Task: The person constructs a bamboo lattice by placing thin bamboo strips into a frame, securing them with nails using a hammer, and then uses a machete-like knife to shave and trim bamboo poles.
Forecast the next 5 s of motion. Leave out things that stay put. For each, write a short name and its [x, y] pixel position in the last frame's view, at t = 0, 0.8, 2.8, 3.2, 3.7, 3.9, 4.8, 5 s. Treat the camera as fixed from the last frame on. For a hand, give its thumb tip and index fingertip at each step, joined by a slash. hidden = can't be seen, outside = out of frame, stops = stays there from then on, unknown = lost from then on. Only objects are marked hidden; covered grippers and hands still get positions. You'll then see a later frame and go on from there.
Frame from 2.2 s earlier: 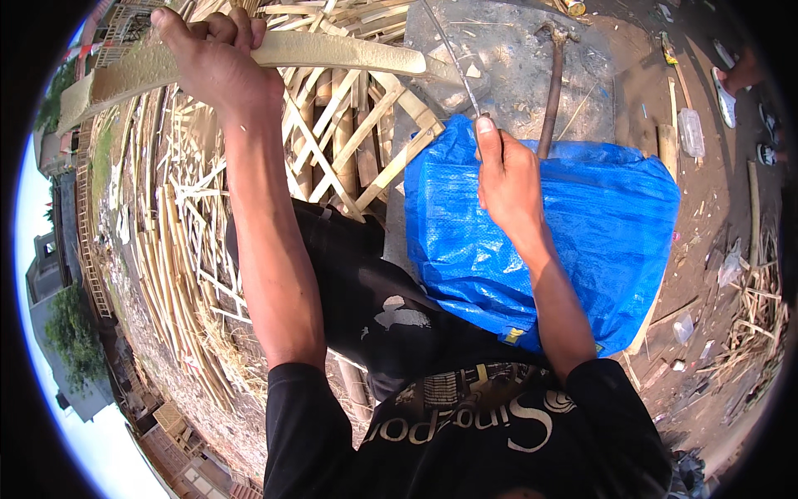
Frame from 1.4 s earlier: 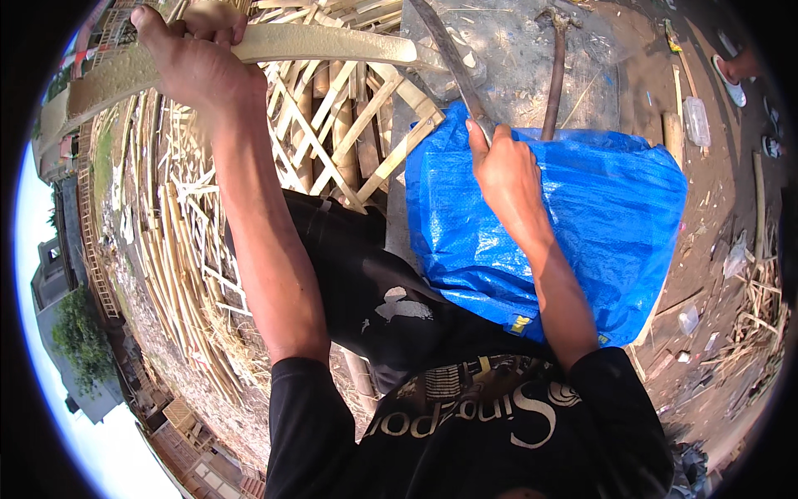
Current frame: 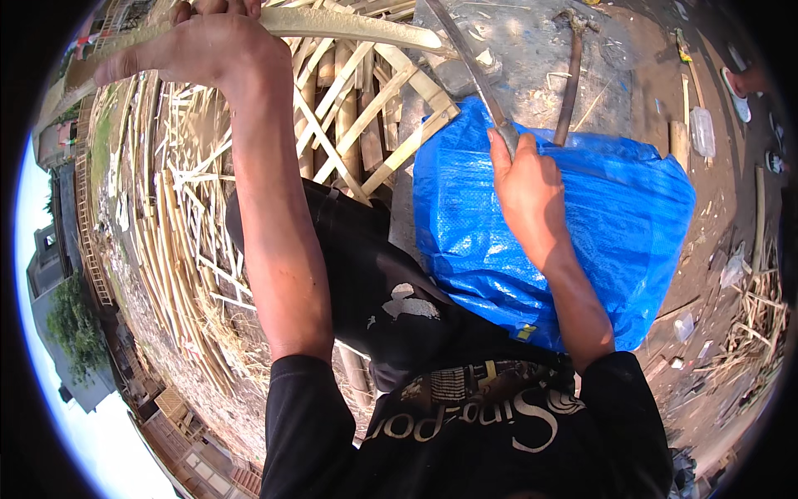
wide split bamboo strip: [281, 22] [276, 24] [277, 29] [286, 23] [288, 5] outside [350, 22] [365, 17]
machete with dark handle: [480, 81] [497, 71] [396, 51] [430, 48] [434, 40] [456, 50] outside [458, 41]
left hand: [99, 102]/[186, 14] [99, 98]/[192, 12] [99, 119]/[182, 24] [100, 111]/[186, 15] [98, 91]/outside [106, 62]/outside unknown
right hand: [493, 135]/[520, 159] [513, 126]/[510, 162] [444, 138]/[464, 157] [466, 120]/[476, 144] [465, 110]/[475, 139] [483, 97]/[485, 132] [583, 28]/[529, 117] [498, 95]/[504, 147]

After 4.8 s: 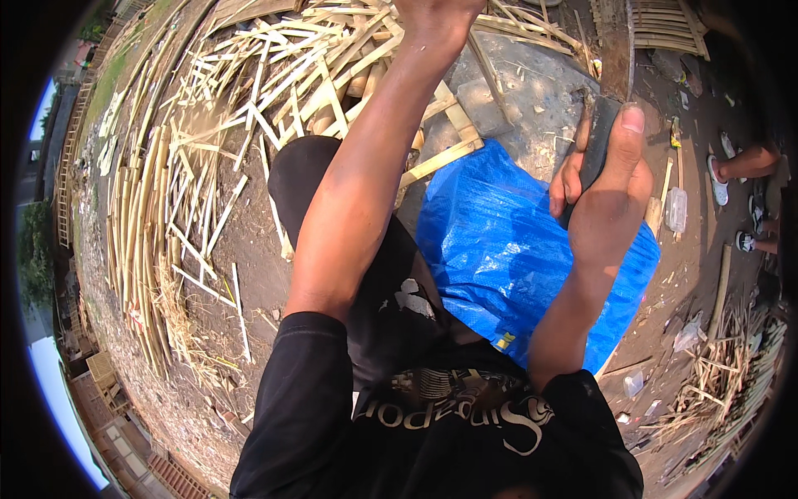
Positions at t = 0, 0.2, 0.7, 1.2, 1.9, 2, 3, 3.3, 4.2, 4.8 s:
wide split bamboo strip: [478, 52] [476, 51] [480, 54] [468, 38] [488, 60] [491, 55] [446, 59] [480, 51] [466, 33] [458, 48]
machete with dark handle: [616, 62] [507, 91] [622, 71] [497, 82] [512, 90] [547, 66] [620, 44] [613, 51] [491, 80] [515, 109]
right hand: [611, 108]/[559, 155] [526, 140]/[516, 182] [645, 117]/[582, 163] [510, 119]/[506, 167] [525, 119]/[520, 162] [565, 89]/[544, 145] [650, 61]/[596, 111] [652, 70]/[593, 120] [511, 99]/[494, 138] [525, 122]/[514, 162]

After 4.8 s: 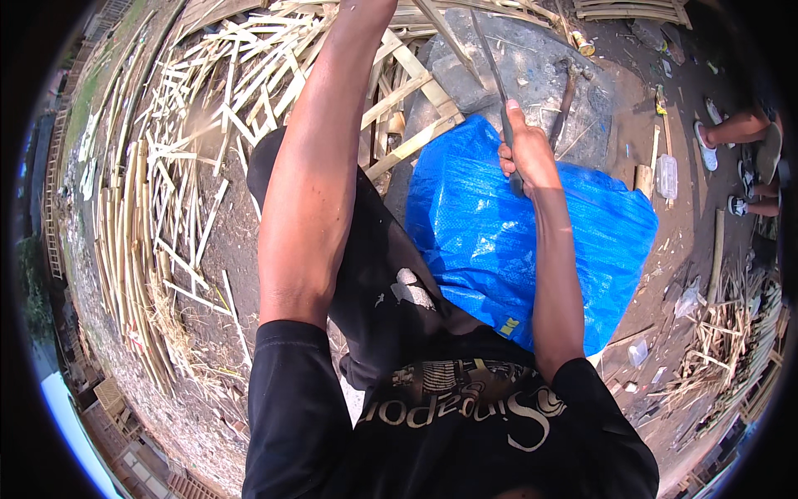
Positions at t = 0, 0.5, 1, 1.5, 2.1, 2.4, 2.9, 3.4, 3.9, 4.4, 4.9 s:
wide split bamboo strip: [434, 19] [451, 21] [461, 20] [414, 17] [441, 13] [434, 7] [447, 19] [447, 9] [455, 16] outside [444, 14]
machete with dark handle: [497, 81] [539, 37] [614, 30] [508, 32] [590, 24] [466, 55] [482, 57] [476, 50] outside [508, 57] [509, 20]
right hand: [509, 94]/[501, 137] [566, 60]/[516, 110] [606, 51]/[548, 113] [540, 54]/[512, 117] [614, 44]/[556, 107] [489, 69]/[479, 126] [495, 66]/[487, 116] [489, 76]/[497, 123] [591, 10]/[547, 76] [523, 71]/[514, 128] [548, 36]/[508, 84]

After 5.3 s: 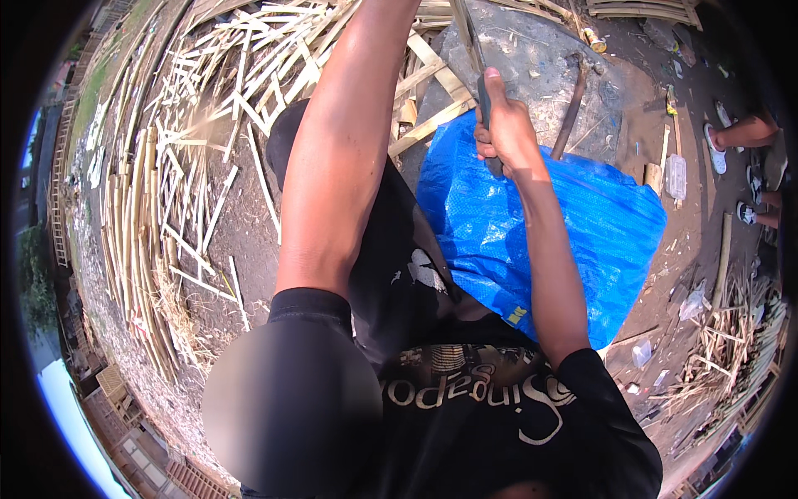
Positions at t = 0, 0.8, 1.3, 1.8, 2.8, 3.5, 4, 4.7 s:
wide split bamboo strip: [460, 20] [440, 22] outside [464, 6] outside outside [403, 16] [469, 93]
machete with dark handle: [476, 56] [487, 35] [480, 42] [497, 48] [503, 86] [494, 68] [547, 54] [511, 53]
right hand: [493, 67]/[486, 116] [527, 34]/[510, 87] [511, 47]/[503, 99] [522, 57]/[512, 108] [510, 97]/[494, 145] [503, 97]/[485, 140] [537, 97]/[539, 134] [485, 132]/[496, 143]

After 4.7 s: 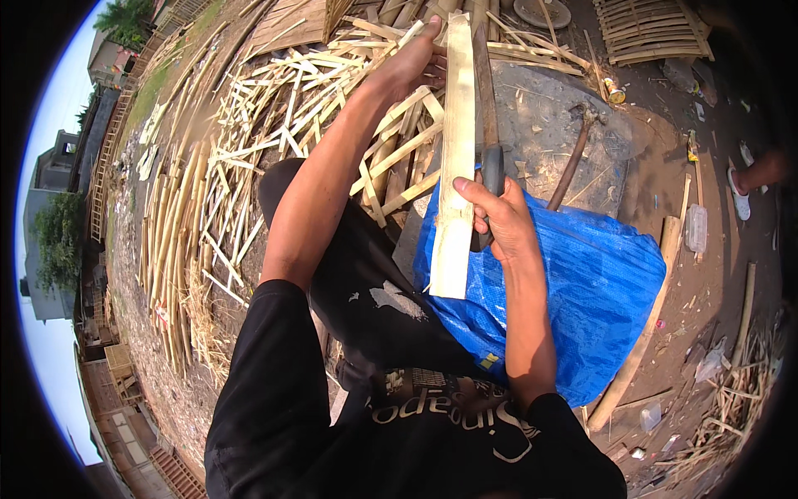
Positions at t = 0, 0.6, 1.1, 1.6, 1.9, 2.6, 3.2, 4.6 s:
wide split bamboo strip: [459, 150] [467, 148] [415, 118] [374, 131] [432, 166] stops
machete with dark handle: [487, 112] [521, 138] [511, 108] [496, 202] [518, 260] [513, 247] [512, 242] [513, 225]
left hand: [444, 20]/[460, 57] [454, 261]/[403, 149] [377, 161]/[350, 130] [350, 172]/[314, 145] [437, 242]/[401, 218] [449, 246]/[423, 219] [433, 237]/[405, 225] [441, 234]/[413, 226]
right hand: [460, 184]/[474, 194] [472, 155]/[468, 158] [512, 141]/[501, 184] [552, 307]/[556, 327] [583, 383]/[587, 400] [558, 337]/[577, 354] [560, 326]/[597, 346] [588, 274]/[584, 346]

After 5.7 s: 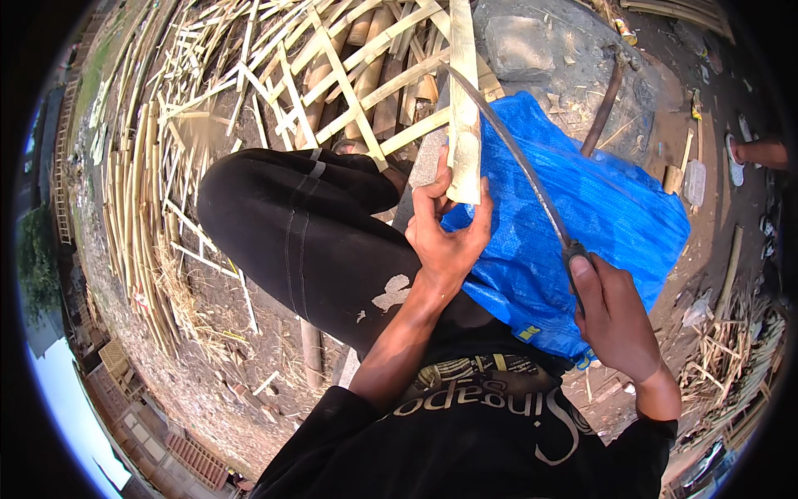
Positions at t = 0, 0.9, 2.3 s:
machete with dark handle: [526, 175] [480, 74] [484, 45]
right hand: [573, 266]/[578, 287] [505, 116]/[508, 171] [500, 61]/[498, 111]

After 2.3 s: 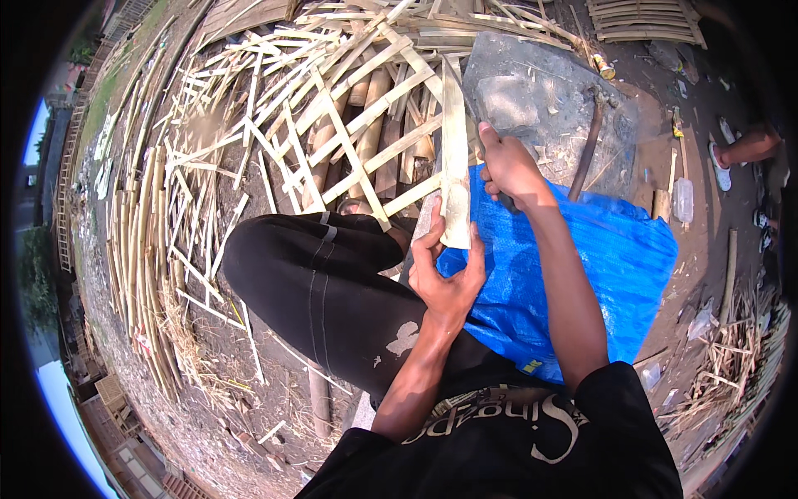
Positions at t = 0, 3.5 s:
machete with dark handle: [473, 110] [522, 112]
right hand: [487, 123]/[487, 171] [546, 148]/[529, 198]

